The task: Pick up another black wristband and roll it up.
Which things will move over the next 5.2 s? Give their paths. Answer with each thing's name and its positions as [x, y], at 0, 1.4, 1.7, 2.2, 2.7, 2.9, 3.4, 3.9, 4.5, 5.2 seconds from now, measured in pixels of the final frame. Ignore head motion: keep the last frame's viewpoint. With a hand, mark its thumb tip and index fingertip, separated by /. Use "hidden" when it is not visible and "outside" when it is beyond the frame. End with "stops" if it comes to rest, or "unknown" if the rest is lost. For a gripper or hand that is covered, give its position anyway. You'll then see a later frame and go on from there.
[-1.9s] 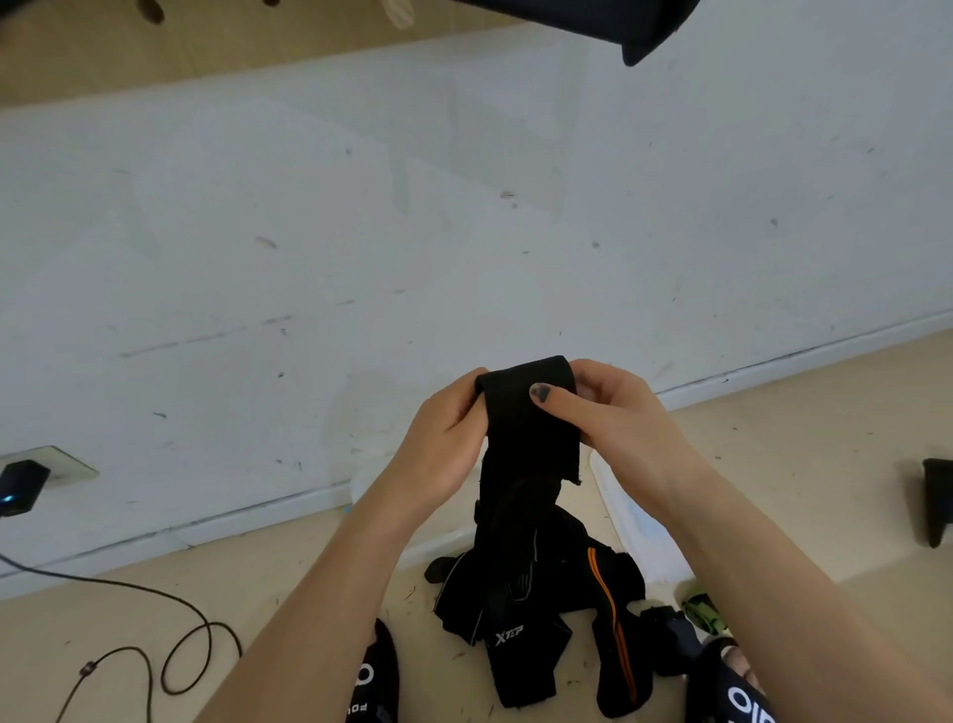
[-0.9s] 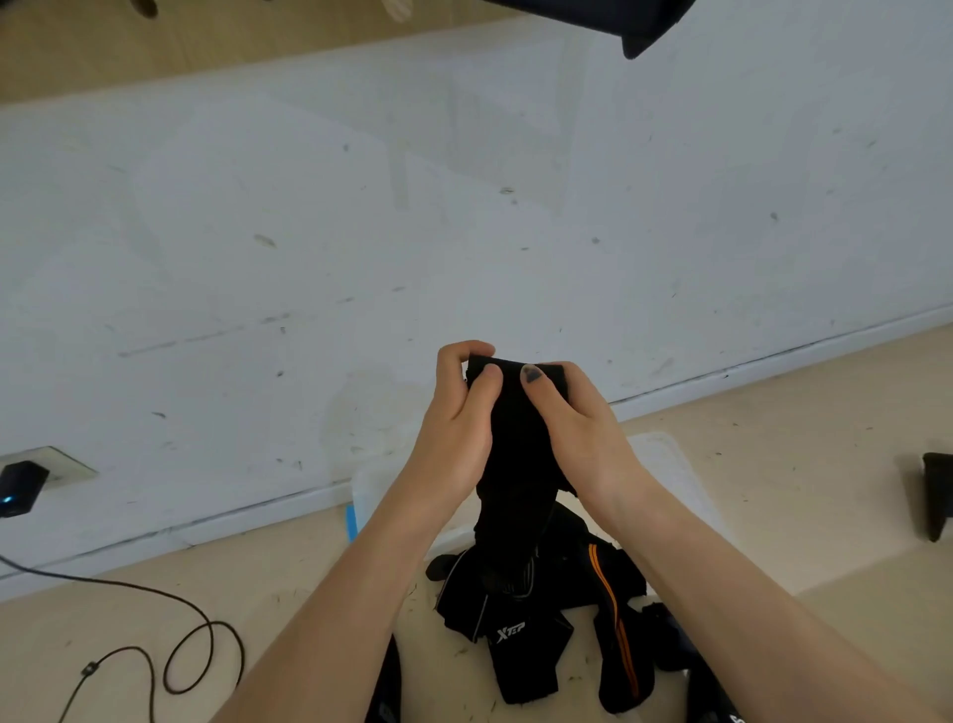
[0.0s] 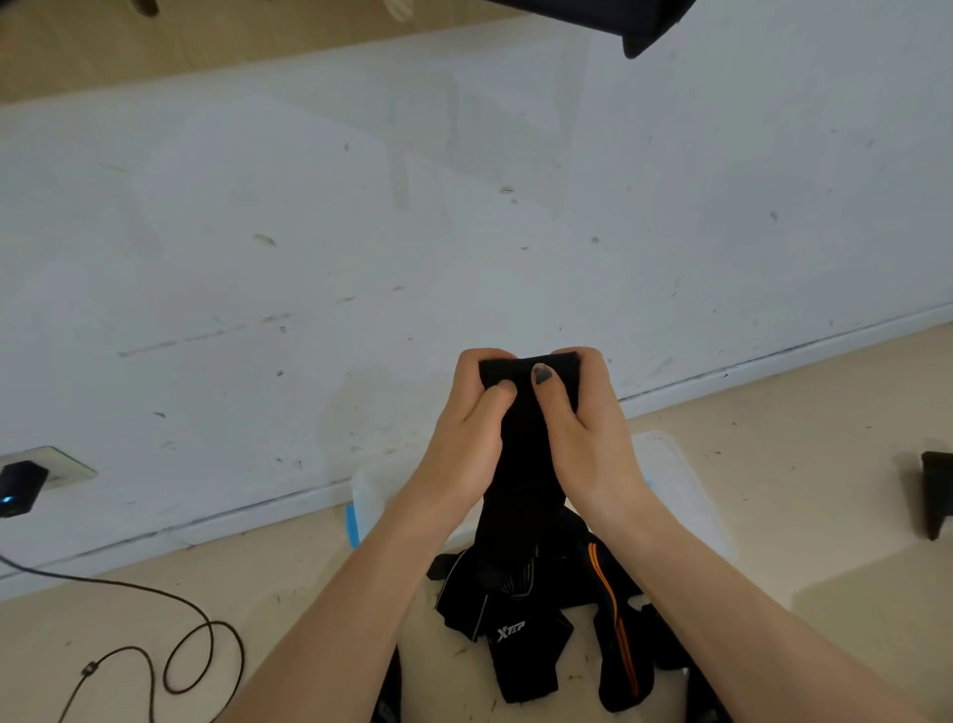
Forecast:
black wristband with small white logo: [527, 429] [532, 430] [539, 426] [532, 428] [533, 428] [530, 425] [533, 422] [529, 421] [530, 426] [553, 430]
left hand: [505, 385]/[520, 367] [504, 375]/[517, 351] [512, 374]/[527, 360] [505, 379]/[521, 375] [508, 371]/[518, 344] [511, 376]/[523, 352] [503, 369]/[520, 351] [509, 369]/[521, 350] [505, 377]/[523, 355] [528, 387]/[537, 367]
right hand: [545, 367]/[541, 374] [542, 374]/[536, 353] [555, 375]/[545, 362] [549, 390]/[536, 366] [549, 373]/[537, 362] [547, 378]/[539, 356] [548, 373]/[538, 348] [548, 377]/[538, 350] [546, 368]/[533, 356] [596, 321]/[573, 300]

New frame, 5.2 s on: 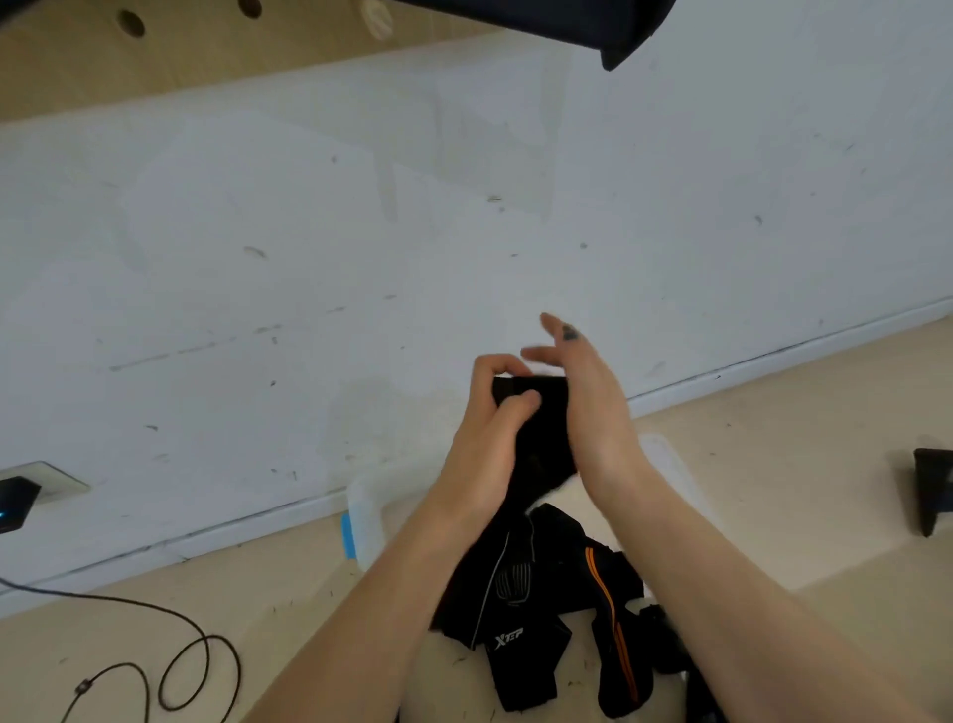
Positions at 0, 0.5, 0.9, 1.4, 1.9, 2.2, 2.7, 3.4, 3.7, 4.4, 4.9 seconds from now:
black wristband with small white logo: [541, 435] [535, 442] [523, 430] [523, 433] [524, 435] [523, 433] [530, 435] [515, 433] [522, 439] [511, 434] [507, 434]
left hand: [515, 393]/[524, 373] [525, 394]/[529, 375] [502, 381]/[504, 350] [498, 380]/[504, 365] [504, 388]/[506, 362] [493, 372]/[504, 366] [497, 392]/[509, 367] [491, 386]/[498, 368] [498, 366]/[507, 372] [497, 376]/[498, 368] [488, 374]/[493, 364]
right hand: [580, 326]/[559, 306] [545, 347]/[525, 367] [528, 380]/[515, 375] [525, 375]/[516, 375] [525, 365]/[518, 378] [519, 378]/[517, 363] [544, 337]/[531, 341] [529, 362]/[512, 369] [520, 379]/[517, 371] [518, 382]/[512, 363] [517, 392]/[513, 366]

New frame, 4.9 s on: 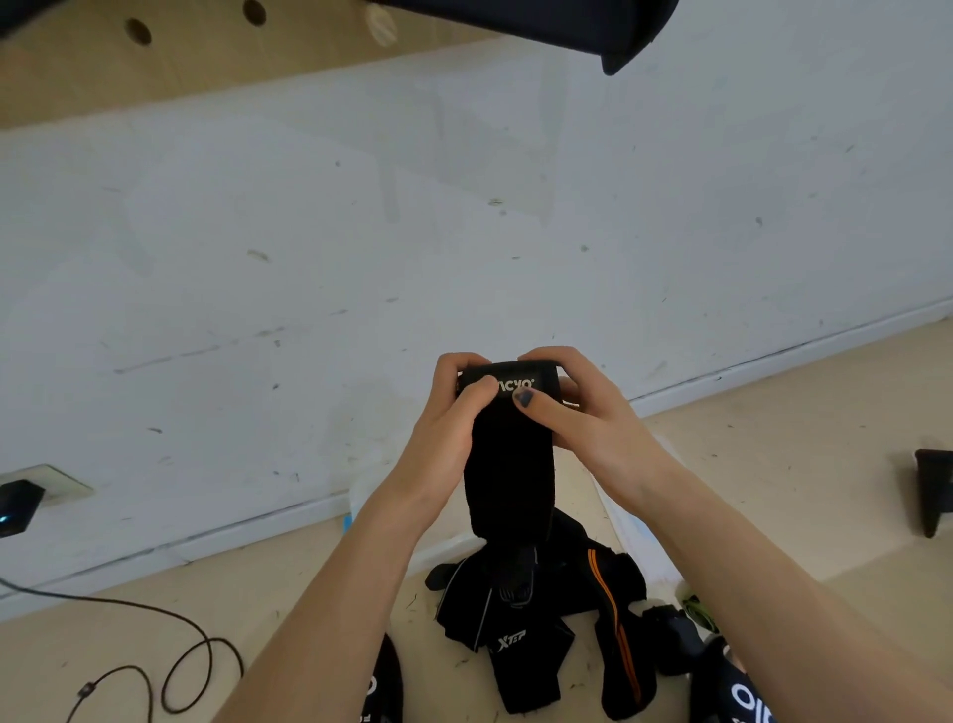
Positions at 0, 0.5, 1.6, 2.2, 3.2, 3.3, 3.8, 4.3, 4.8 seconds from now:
black wristband with small white logo: [511, 435] [514, 433] [529, 435] [525, 431] [515, 415] [515, 414] [486, 399] [502, 400] [523, 425]
left hand: [492, 376]/[497, 366] [493, 377]/[496, 365] [511, 412]/[509, 363] [504, 391]/[503, 367] [493, 384]/[487, 359] [493, 379]/[488, 363] [469, 366]/[461, 354] [493, 390]/[489, 376] [509, 410]/[525, 396]
right hand: [520, 393]/[516, 368] [514, 391]/[512, 375] [523, 378]/[517, 375] [523, 380]/[520, 377] [520, 392]/[517, 373] [520, 399]/[513, 374] [507, 472]/[525, 400] [536, 399]/[520, 395] [555, 394]/[537, 402]

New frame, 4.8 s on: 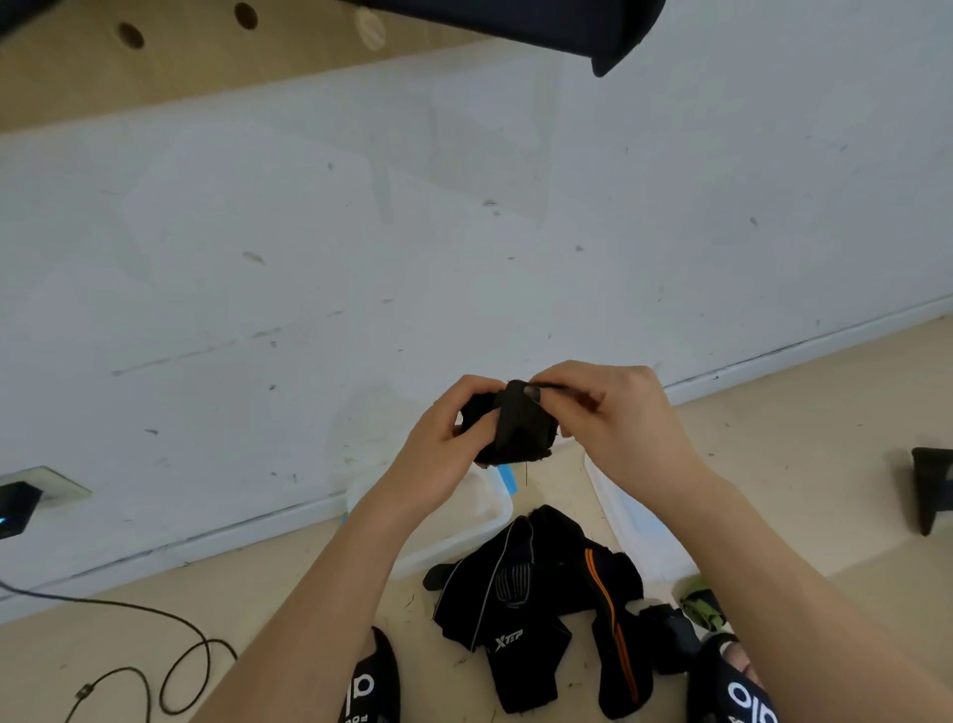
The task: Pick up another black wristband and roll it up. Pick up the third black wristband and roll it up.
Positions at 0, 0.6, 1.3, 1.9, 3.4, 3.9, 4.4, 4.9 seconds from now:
black wristband with small white logo: [515, 425] [539, 443] [532, 443] [551, 458] [757, 589] [781, 617] [780, 628] [780, 628]
black wristband with gray piping: [479, 590] [479, 590] [479, 590] [479, 590] [479, 590] [479, 590] [479, 590] [488, 571]
left hand: [501, 410]/[518, 396] [524, 408]/[519, 442] [531, 414]/[541, 408] [543, 432]/[557, 431] [579, 579]/[575, 574] [547, 594]/[552, 592] [485, 606]/[458, 563] [490, 609]/[442, 561]
right hand: [547, 394]/[529, 401] [538, 379]/[536, 404] [551, 399]/[537, 378] [591, 413]/[571, 394] [741, 608]/[773, 621] [750, 626]/[793, 645] [655, 559]/[659, 541] [529, 694]/[535, 673]

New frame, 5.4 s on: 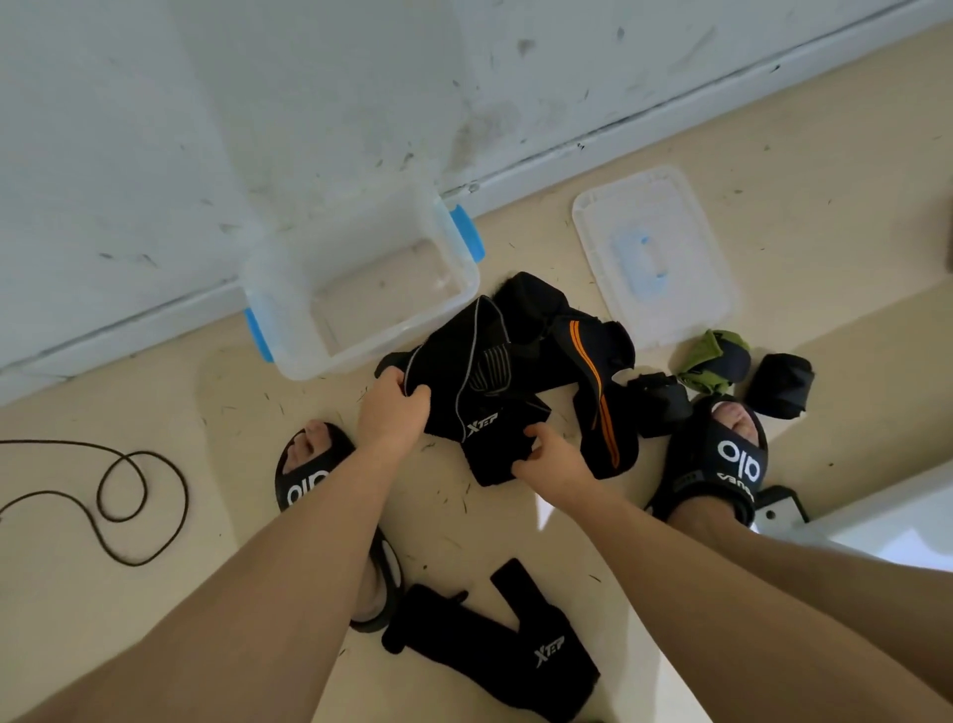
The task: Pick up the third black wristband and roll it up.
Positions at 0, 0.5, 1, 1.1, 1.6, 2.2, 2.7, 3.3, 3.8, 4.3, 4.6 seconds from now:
black Xtep wristband: [500, 438] [496, 441] [492, 452] [494, 449] [515, 476] [538, 584] [519, 581] [472, 542] [472, 531] [475, 504] [447, 500]
black Xtep wristband: [518, 653] [518, 653] [518, 653] [518, 653] [518, 653] [518, 653] [518, 653] [518, 653] [518, 653] [503, 657] [496, 642]
black wristband with gray piping: [454, 365] [424, 382] stops
left hand: [420, 389]/[415, 396] [461, 443]/[448, 438] [474, 403]/[450, 404] [476, 407]/[459, 404] [460, 436]/[474, 435] [496, 558]/[500, 580] [486, 561]/[519, 556] [422, 536]/[459, 551] [431, 524]/[454, 529] [442, 489]/[447, 473] [407, 500]/[392, 473]
right hand: [515, 465]/[527, 427] [495, 465]/[514, 442] [512, 463]/[502, 452] [514, 459]/[498, 448] [530, 502]/[509, 482] [532, 639]/[532, 585] [556, 577]/[545, 572] [603, 558]/[602, 558] [552, 618]/[559, 604] [524, 645]/[530, 653] [517, 627]/[500, 605]

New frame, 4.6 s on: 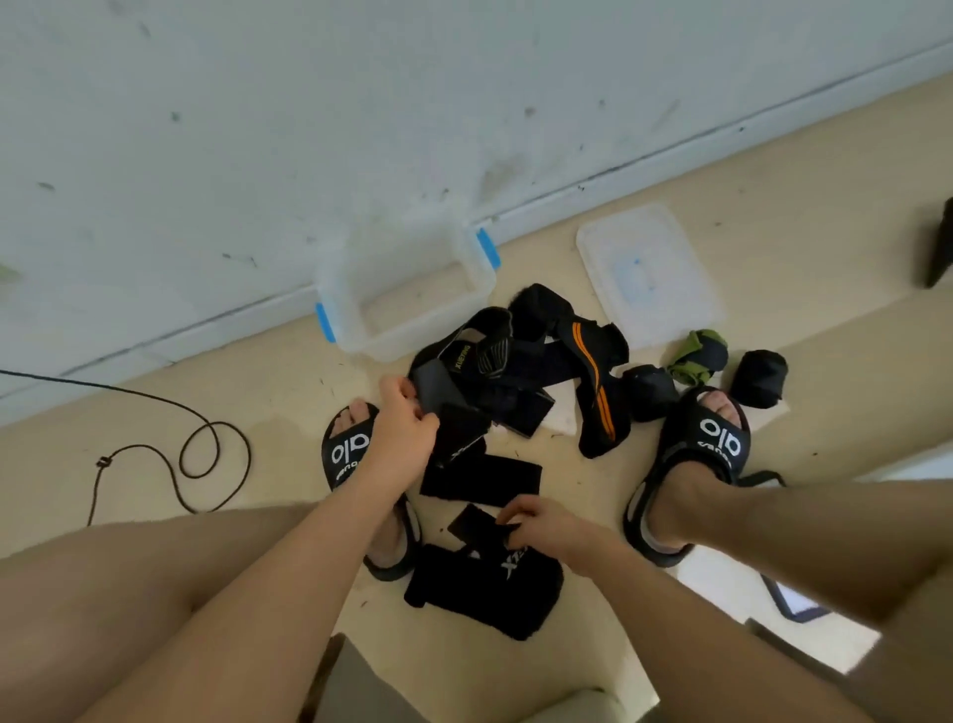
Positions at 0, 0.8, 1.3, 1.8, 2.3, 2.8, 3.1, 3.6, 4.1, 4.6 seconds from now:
black Xtep wristband: [460, 435] [435, 213] [403, 139] [441, 152] [431, 131] [410, 157] [406, 161] [405, 173] [422, 155] [445, 157]
black Xtep wristband: [499, 581] [552, 259] [502, 199] [521, 154] [524, 157] [499, 182] [491, 186] [482, 191] [466, 185] [475, 175]
left hand: [428, 417]/[418, 394] [395, 165]/[406, 134] [399, 50]/[386, 2] [434, 76]/[469, 21] [403, 58]/[418, 5] [386, 8]/outside [389, 19]/outside [394, 25]/outside [413, 21]/outside outside
right hand: [514, 547]/[501, 533] [541, 197]/[508, 189] [494, 86]/[499, 103] [534, 32]/[500, 42] [528, 45]/[509, 48] [482, 78]/[461, 95] [480, 87]/[464, 99] [477, 100]/[470, 122] [470, 47]/[454, 78] outside/[440, 39]

